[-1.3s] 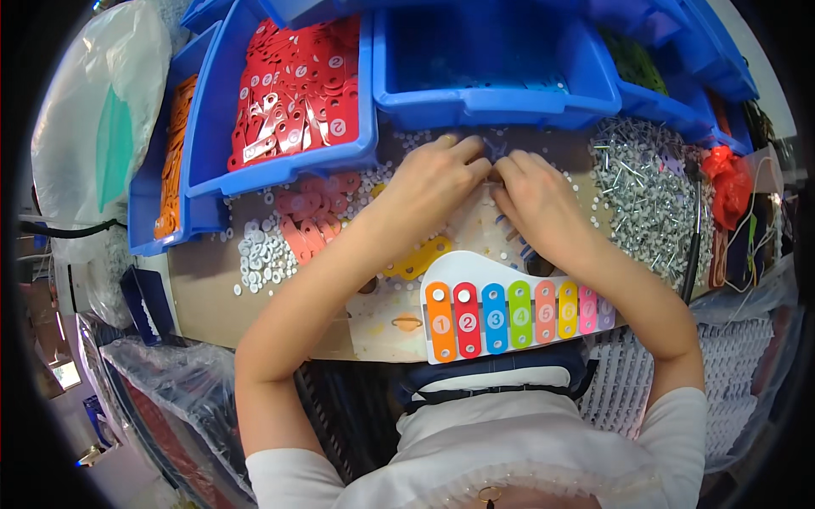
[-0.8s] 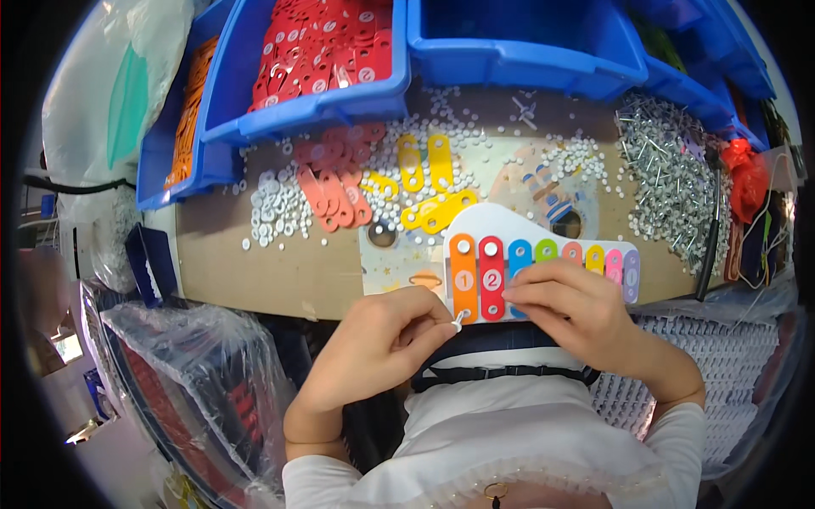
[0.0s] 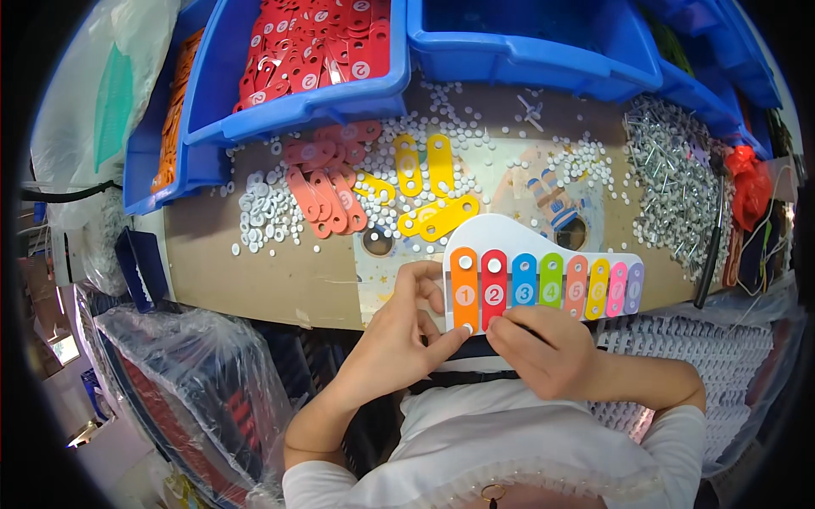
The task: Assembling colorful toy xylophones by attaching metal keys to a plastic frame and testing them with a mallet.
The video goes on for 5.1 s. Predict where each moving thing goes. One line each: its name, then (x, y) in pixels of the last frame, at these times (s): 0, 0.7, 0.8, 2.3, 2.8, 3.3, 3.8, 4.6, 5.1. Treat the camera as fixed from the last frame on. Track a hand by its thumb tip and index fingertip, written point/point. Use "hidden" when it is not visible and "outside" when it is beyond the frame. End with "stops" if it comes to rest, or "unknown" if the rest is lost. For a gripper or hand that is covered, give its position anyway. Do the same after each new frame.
white-headed pin: hidden hidden hidden hidden (571, 315) (531, 322) (529, 320) stops
bunch of yellow metal keys: (424, 191) (424, 191) (424, 191) (424, 191) (424, 191) (424, 191) (424, 191) (383, 185) (361, 182)
left hand: (468, 332)/(439, 277) (508, 129)/(529, 118) (510, 128)/(529, 116) (525, 221)/(542, 195) (491, 287)/(507, 272) (497, 335)/(512, 286) (462, 288)/(456, 248) (413, 233)/(416, 208) (355, 222)/(350, 207)
right hand: (501, 347)/(498, 336) (545, 144)/(552, 134) (551, 147)/(556, 137) (549, 137)/(543, 122) (581, 313)/(570, 309) (534, 324)/(529, 318) (532, 317)/(541, 319) (588, 244)/(590, 233) (628, 235)/(632, 225)

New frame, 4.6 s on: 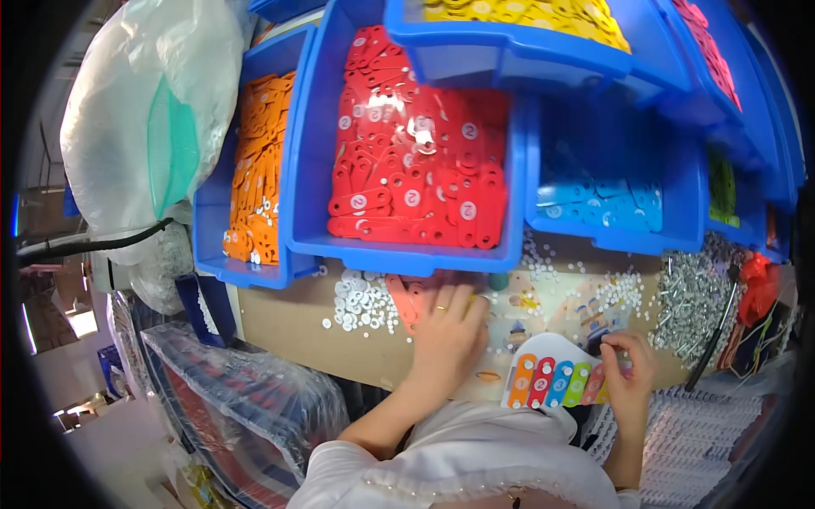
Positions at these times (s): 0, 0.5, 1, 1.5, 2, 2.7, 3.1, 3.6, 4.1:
toy xylophone with white frame: (573, 378) (573, 378) (573, 378) (569, 378) (594, 398) (606, 384) (598, 364) (611, 360) (599, 342)
white-headed pin: (516, 403) (516, 403) (516, 403) (510, 403) (539, 412) (549, 408) (541, 392) (553, 384) (537, 383)
white-headed pin: (535, 403) (535, 403) (535, 403) (529, 402) (556, 415) (568, 408) (560, 392) (570, 385) (558, 379)
white-headed pin: (567, 370) (567, 370) (567, 370) (560, 368) (592, 387) (601, 377) (592, 356) (605, 350) (585, 334)
white-headed pin: (553, 402) (553, 402) (553, 402) (549, 404) (574, 418) (586, 409) (579, 393) (590, 388) (578, 377)
bunch of yellow metal keys: (474, 312) (449, 290) (437, 324) (429, 324) stops
handful of small white plastic discs: hidden hidden hidden hidden hidden (479, 301) (479, 301) (483, 231) (414, 382)
left hand: (477, 328)/(483, 310) (431, 314)/(428, 304) (418, 295)/(419, 280) (570, 284)/(578, 275) (622, 312)/(641, 286) (471, 372)/(474, 366) (474, 354)/(469, 341) (512, 258)/(507, 247) (410, 409)/(402, 400)
right hand: (607, 349)/(611, 342) (639, 341)/(644, 335) (626, 316)/(629, 301) (582, 393)/(593, 352) (595, 420)/(614, 380) (608, 405)/(626, 367) (612, 387)/(625, 345) (617, 385)/(635, 343) (623, 359)/(623, 313)

